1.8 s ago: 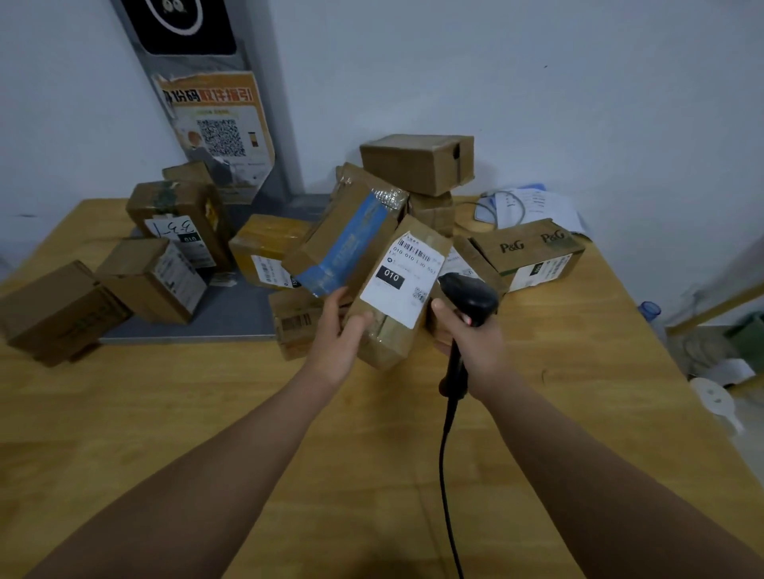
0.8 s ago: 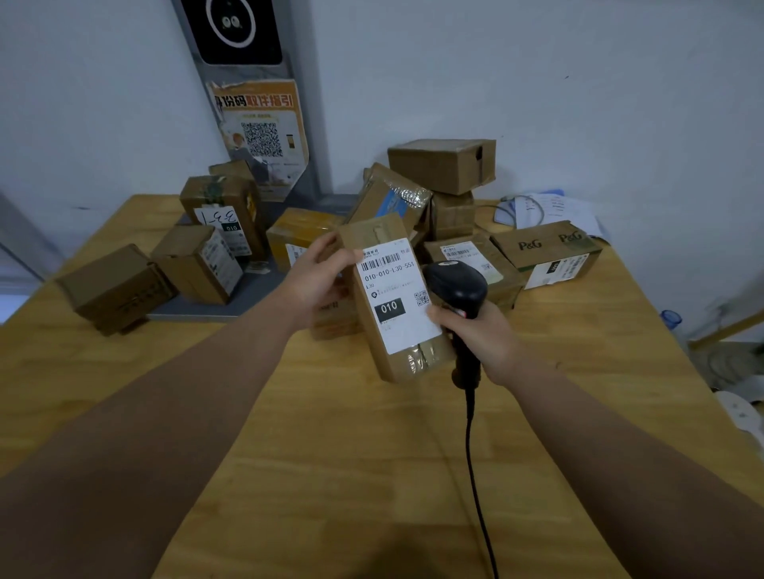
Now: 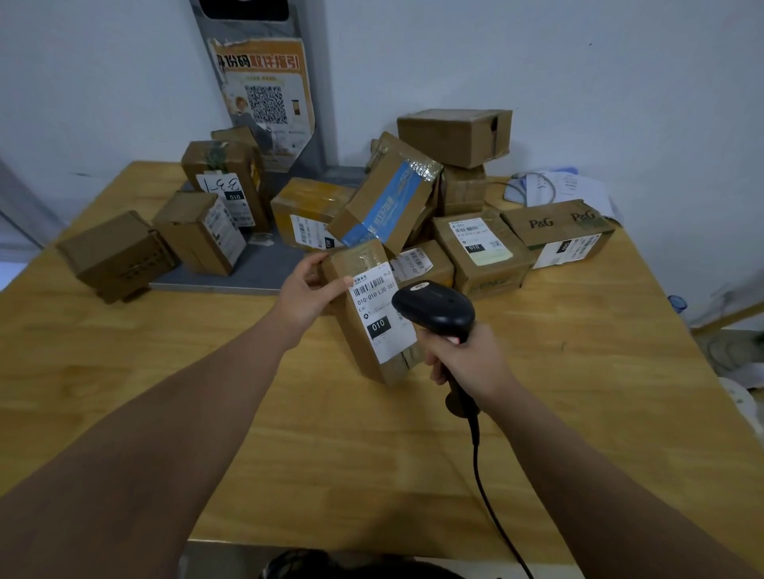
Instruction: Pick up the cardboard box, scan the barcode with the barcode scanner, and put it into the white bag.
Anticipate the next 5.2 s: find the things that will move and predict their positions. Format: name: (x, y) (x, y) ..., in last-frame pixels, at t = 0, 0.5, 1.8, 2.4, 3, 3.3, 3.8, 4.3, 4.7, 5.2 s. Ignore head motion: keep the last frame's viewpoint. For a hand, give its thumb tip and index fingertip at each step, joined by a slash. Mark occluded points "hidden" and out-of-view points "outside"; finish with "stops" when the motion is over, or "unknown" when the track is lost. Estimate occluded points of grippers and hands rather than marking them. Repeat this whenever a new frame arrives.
black handheld barcode scanner: (437, 314) (425, 315) (427, 328) (230, 450) outside outside outside (103, 549) (91, 554) (219, 400)
long cardboard box with 010 label: (375, 310) (370, 308) (366, 322) (117, 490) outside outside outside outside outside outside
left hand: (352, 277)/(330, 253) (348, 275)/(329, 251) (339, 284)/(314, 264) (57, 456)/(31, 445) outside outside outside outside outside (83, 454)/(62, 420)
right hand: (420, 334)/(428, 357) (413, 336)/(420, 351) (412, 349)/(420, 363) (205, 496)/(203, 495) outside outside outside outside/(110, 539) outside/(102, 536) (227, 434)/(234, 441)

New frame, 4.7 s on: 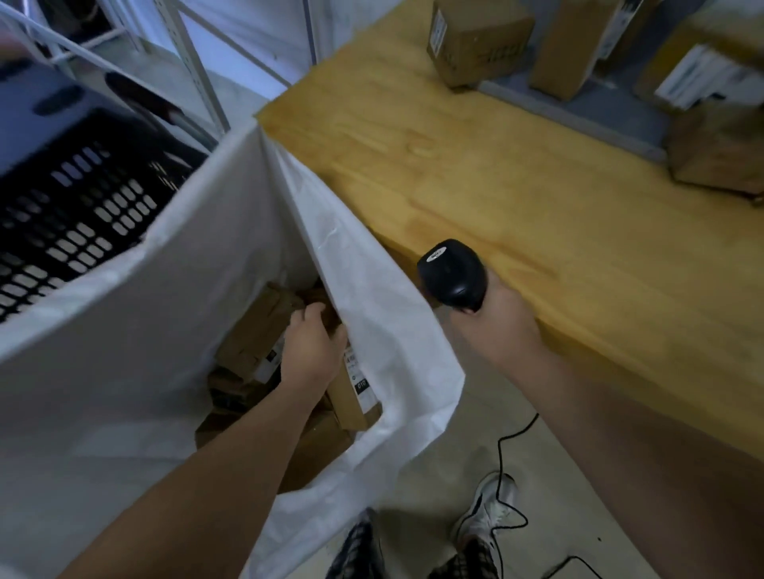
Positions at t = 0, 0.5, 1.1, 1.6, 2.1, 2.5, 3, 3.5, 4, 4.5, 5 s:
black handheld barcode scanner: (454, 276) outside outside outside outside outside outside outside outside outside outside
small cardboard box with J6-504 label: (742, 145) (742, 145) (742, 145) (750, 162) outside outside outside outside outside outside (750, 194)
left hand: (341, 321)/(319, 301) (572, 161)/(537, 127) outside/(723, 95) (723, 201)/(716, 127) outside outside outside outside outside/(725, 192) (756, 208)/(720, 198) (743, 208)/(691, 198)
right hand: (451, 302)/(460, 267) (736, 204)/outside outside outside outside outside outside outside outside outside outside

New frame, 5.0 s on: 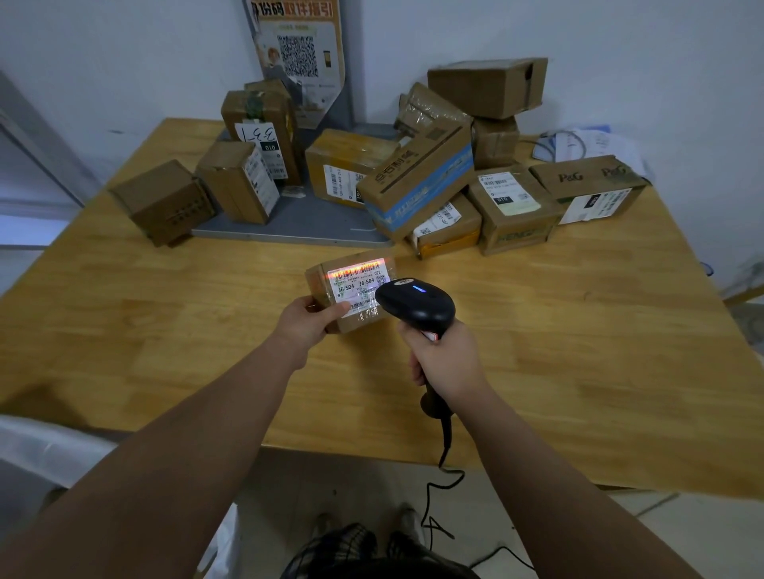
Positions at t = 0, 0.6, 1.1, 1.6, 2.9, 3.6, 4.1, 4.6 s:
black handheld barcode scanner: (419, 308) (339, 338) (118, 508) (105, 510) (368, 305) (485, 194) (509, 200) (471, 208)
small cardboard box with J6-504 label: (353, 289) (288, 312) outside (83, 490) hidden hidden hidden hidden
cardboard box with blue tape: (418, 179) (418, 179) (418, 179) (418, 179) (418, 179) (418, 187) (413, 193) (381, 242)
left hand: (348, 304)/(331, 298) (284, 338)/(261, 334) outside (122, 517)/(66, 525) (259, 346)/(247, 310) (398, 210)/(365, 166) (393, 220)/(366, 172) (340, 277)/(337, 223)
right hand: (402, 323)/(408, 342) (320, 362)/(331, 371) (105, 556)/(130, 557) (96, 537)/(118, 506) (352, 328)/(372, 312) (474, 207)/(488, 193) (484, 199)/(487, 211) (436, 199)/(445, 209)

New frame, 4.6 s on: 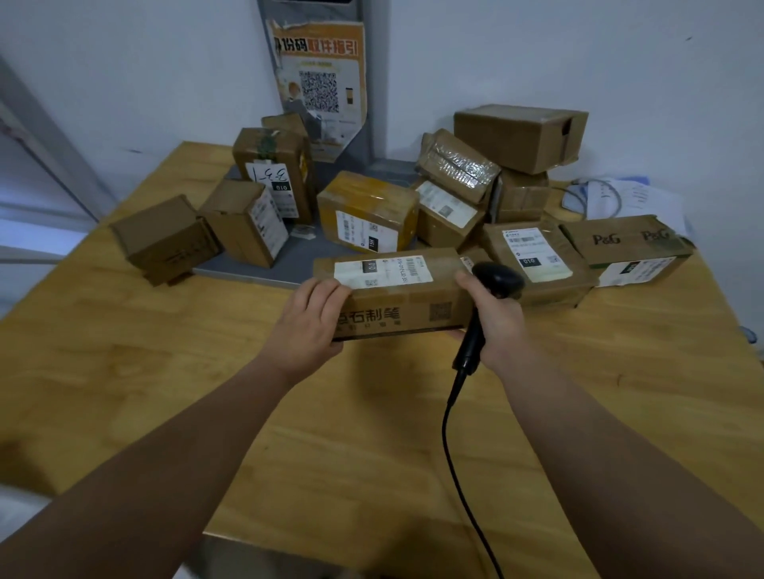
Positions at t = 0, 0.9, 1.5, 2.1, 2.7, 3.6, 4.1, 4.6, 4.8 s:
black handheld barcode scanner: (495, 286) (438, 292) (410, 313) (412, 316) (234, 428) outside outside outside outside
cardboard box with blue tape: (393, 293) (356, 300) (346, 303) (342, 304) (177, 384) outside outside outside outside
left hand: (343, 347)/(343, 289) (352, 326)/(341, 320) (345, 325)/(330, 320) (345, 325)/(330, 321) (193, 431)/(176, 424) outside outside outside outside
right hand: (456, 274)/(465, 283) (415, 312)/(419, 330) (392, 333)/(399, 355) (395, 335)/(400, 352) (218, 462)/(231, 484) outside outside outside outside

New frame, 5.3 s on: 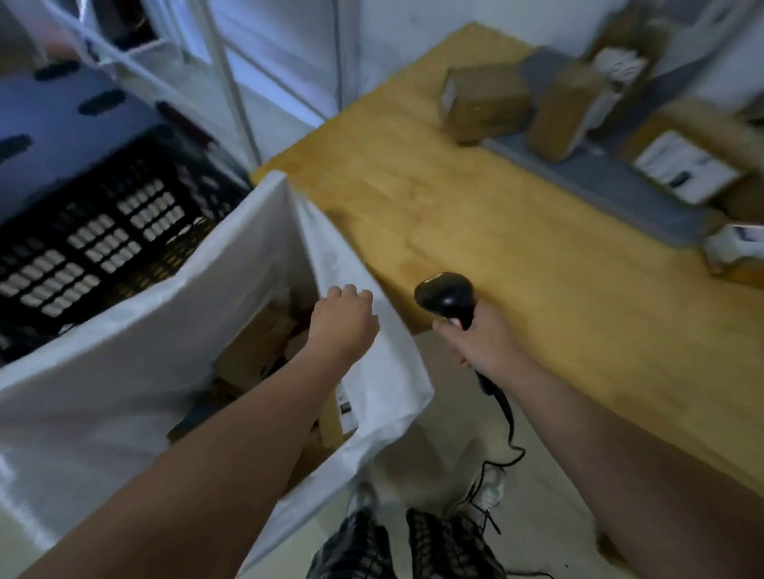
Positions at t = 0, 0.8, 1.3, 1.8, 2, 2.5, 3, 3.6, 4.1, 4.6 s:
black handheld barcode scanner: (446, 298) outside outside outside outside outside outside outside outside outside
small cardboard box with orange tape and 122 label: (738, 252) (738, 252) (742, 254) (713, 277) (708, 264) (756, 278) (734, 294) (681, 253) (669, 244) (664, 246)
left hand: (372, 309)/(363, 299) (719, 260)/(703, 241) outside/(756, 213) (758, 300)/(712, 242) outside/(703, 238) outside outside (753, 226)/(707, 200) (732, 215)/(685, 195) (727, 219)/(680, 197)
right hand: (436, 324)/(452, 331) outside outside outside outside outside outside outside outside outside

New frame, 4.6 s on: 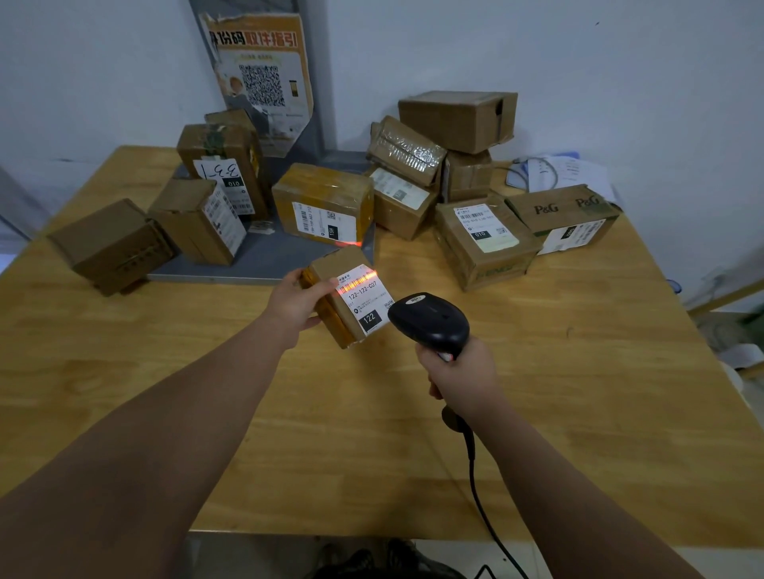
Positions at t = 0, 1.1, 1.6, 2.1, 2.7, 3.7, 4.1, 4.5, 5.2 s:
black handheld barcode scanner: (431, 325) (417, 316) (320, 375) outside outside (232, 483) (414, 367) (475, 271) (220, 214)
small cardboard box with orange tape and 122 label: (347, 296) (348, 294) (247, 377) outside outside hidden hidden hidden hidden
left hand: (336, 281)/(309, 269) (340, 286)/(309, 262) (241, 364)/(215, 360) outside outside (82, 565)/(67, 532) (285, 406)/(267, 378) (370, 321)/(351, 300) (180, 266)/(161, 248)
right hand: (420, 348)/(425, 359) (407, 339)/(412, 345) (310, 402)/(318, 402) outside outside (215, 516)/(222, 531) (392, 396)/(399, 397) (459, 297)/(462, 301) (212, 235)/(220, 239)

